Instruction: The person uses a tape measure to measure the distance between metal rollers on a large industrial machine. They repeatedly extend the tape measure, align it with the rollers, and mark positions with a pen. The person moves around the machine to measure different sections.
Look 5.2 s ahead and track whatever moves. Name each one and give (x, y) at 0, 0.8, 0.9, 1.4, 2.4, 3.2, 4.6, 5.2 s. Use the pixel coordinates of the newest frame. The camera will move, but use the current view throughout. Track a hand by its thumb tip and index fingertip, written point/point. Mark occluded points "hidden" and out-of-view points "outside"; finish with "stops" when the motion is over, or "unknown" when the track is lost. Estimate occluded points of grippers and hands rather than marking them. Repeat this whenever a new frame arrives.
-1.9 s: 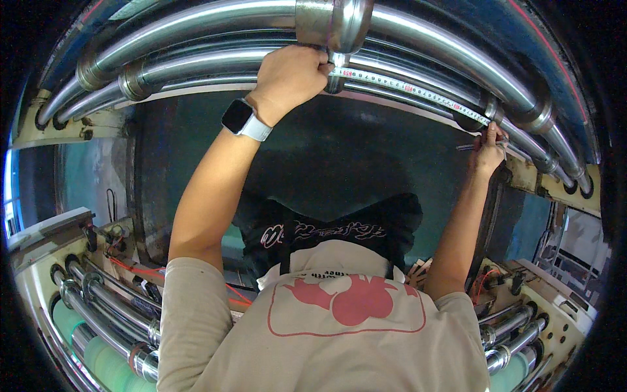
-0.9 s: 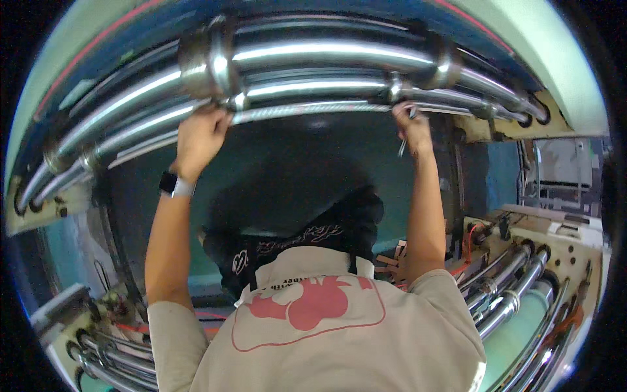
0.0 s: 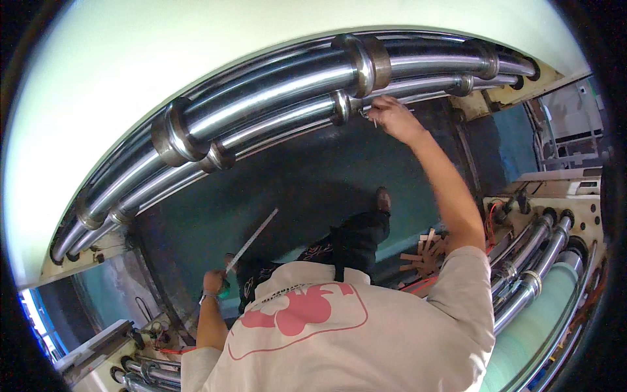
green tape measure: (222, 287) (222, 281) (225, 279) (224, 265) (232, 245) (246, 243) (354, 216) (361, 174)
long metal hex key: (373, 119) (330, 157) (329, 158) (322, 150) (344, 136) stops
metal hex key: (404, 112) (355, 134) (357, 130) (354, 130) (380, 123) (338, 92) (351, 109) (386, 111)
left hand: (223, 274)/(222, 275) (223, 269)/(225, 267) (226, 266)/(226, 265) (228, 253)/(227, 253) (237, 215)/(238, 231) (254, 218)/(255, 226) (350, 181)/(355, 191) (352, 138)/(364, 144)
right hand: (379, 119)/(372, 115) (356, 125)/(343, 129) (358, 125)/(345, 130) (357, 120)/(343, 127) (378, 126)/(377, 124) (327, 84)/(333, 93) (344, 102)/(346, 108) (356, 98)/(359, 107)

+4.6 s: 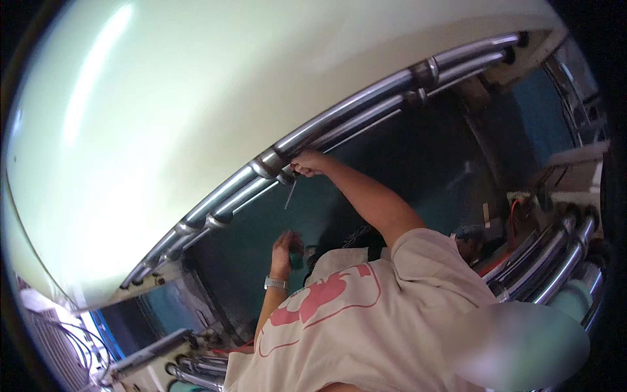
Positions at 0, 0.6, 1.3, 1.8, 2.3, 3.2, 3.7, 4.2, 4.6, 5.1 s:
green tape measure: (296, 257) (291, 229) (342, 228) (330, 239) (333, 250) (276, 273) (279, 265) (278, 264) (278, 258) (277, 252)
metal hex key: (297, 167) (326, 161) (327, 152) (328, 149) (304, 174) (276, 192) (266, 168) (256, 143) (249, 123) (245, 118)
left hand: (290, 233)/(299, 238) (279, 205)/(291, 206) (321, 212)/(331, 209) (310, 225)/(318, 223) (315, 234)/(324, 233) (264, 255)/(272, 257) (267, 247)/(276, 248) (265, 244)/(275, 246) (266, 238)/(276, 240) (266, 232)/(275, 234)
right hand: (289, 163)/(292, 168) (298, 156)/(303, 164) (299, 153)/(305, 158) (302, 149)/(306, 154) (301, 161)/(302, 165) (274, 185)/(276, 190) (259, 133)/(264, 120) (250, 128)/(258, 116) (246, 125)/(257, 115) (248, 123)/(258, 114)

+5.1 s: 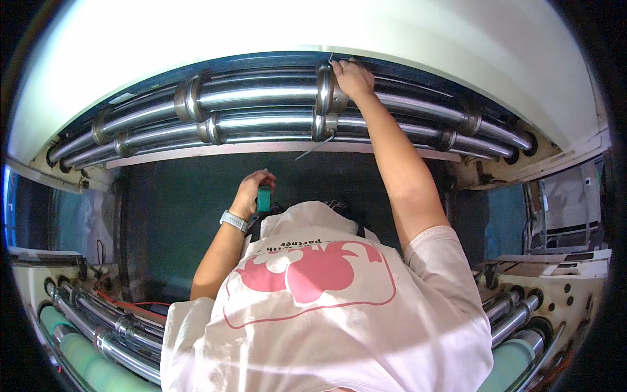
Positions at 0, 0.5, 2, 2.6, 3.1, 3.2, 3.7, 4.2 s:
green tape measure: (264, 199) (264, 206) (183, 135) stops
metal hex key: (331, 59) (354, 85) (344, 114) (343, 113) (344, 116) (345, 117) (344, 116) (341, 124)
left hand: (266, 170)/(273, 178) (279, 162)/(278, 166) (193, 111)/(192, 109) stops
right hand: (335, 63)/(340, 66) (341, 93)/(345, 95) (343, 101)/(346, 107) stops

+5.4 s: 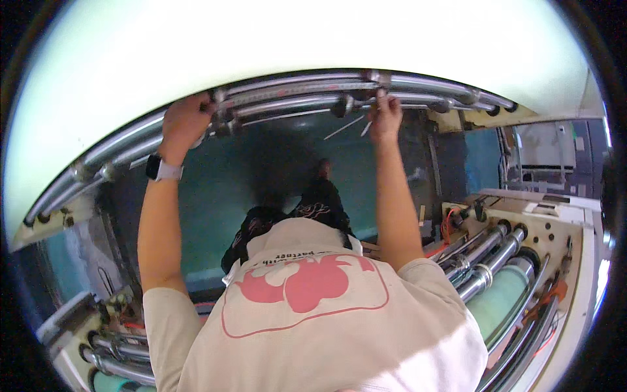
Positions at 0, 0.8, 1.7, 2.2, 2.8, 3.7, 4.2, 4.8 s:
metal hex key: (367, 126) (356, 107) (374, 122) (392, 99) (392, 101) (389, 104) (395, 99) (393, 96)
right hand: (382, 92)/(384, 101) (372, 94)/(360, 97) (378, 90)/(385, 92) stops

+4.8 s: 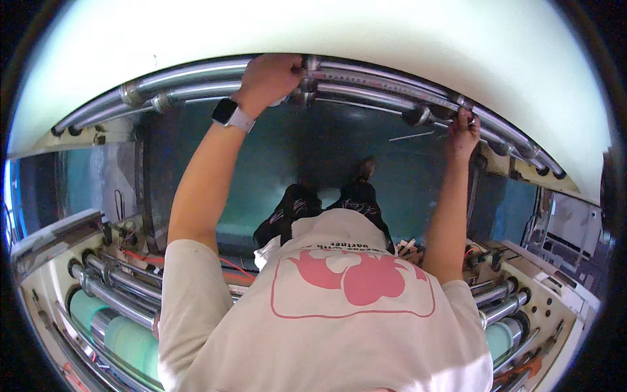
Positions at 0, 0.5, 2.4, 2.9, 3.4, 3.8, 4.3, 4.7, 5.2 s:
green tape measure: (279, 99) (282, 97) (284, 96) (283, 96) (281, 88) (283, 84) (282, 85) (282, 85) (274, 97)
metal hex key: (467, 123) (461, 129) (459, 128) (460, 129) (466, 120) (469, 120) (469, 120) (469, 120) (444, 141)
left hand: (301, 72)/(294, 69) (301, 69)/(296, 66) (305, 68)/(296, 64) (305, 68)/(299, 62) (298, 64)/(298, 59) (305, 63)/(300, 57) (304, 63)/(300, 58) (305, 63)/(299, 58) (300, 69)/(293, 65)

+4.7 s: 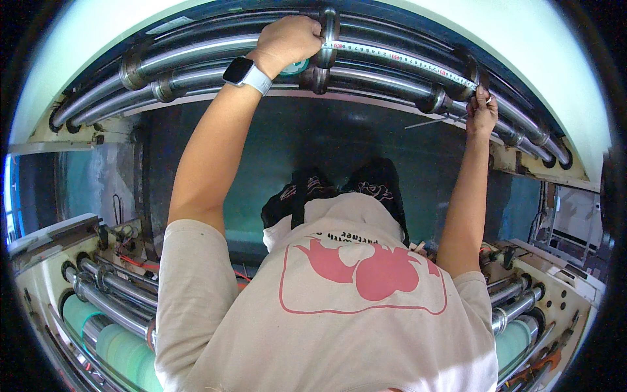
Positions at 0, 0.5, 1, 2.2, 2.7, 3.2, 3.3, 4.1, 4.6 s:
green tape measure: (295, 66) (287, 74) (280, 76) (281, 75) (283, 75) (285, 76) (283, 78) (292, 74) (293, 72)
metal hex key: (484, 104) (462, 126) (446, 114) (446, 113) (452, 121) (478, 105) stops
left hand: (320, 40)/(314, 36) (316, 45)/(308, 43) (314, 50)/(302, 47) (312, 49)/(301, 46) (312, 49)/(303, 45) (313, 51)/(305, 46) (314, 50)/(306, 46) (317, 44)/(312, 41) (316, 43)/(312, 42)
right hand: (481, 88)/(482, 95) (480, 99)/(478, 107) (463, 100)/(450, 102) (462, 99)/(450, 100) (470, 104)/(464, 109) (473, 93)/(472, 93) (475, 92)/(474, 91) (480, 90)/(477, 94) (481, 88)/(478, 93)

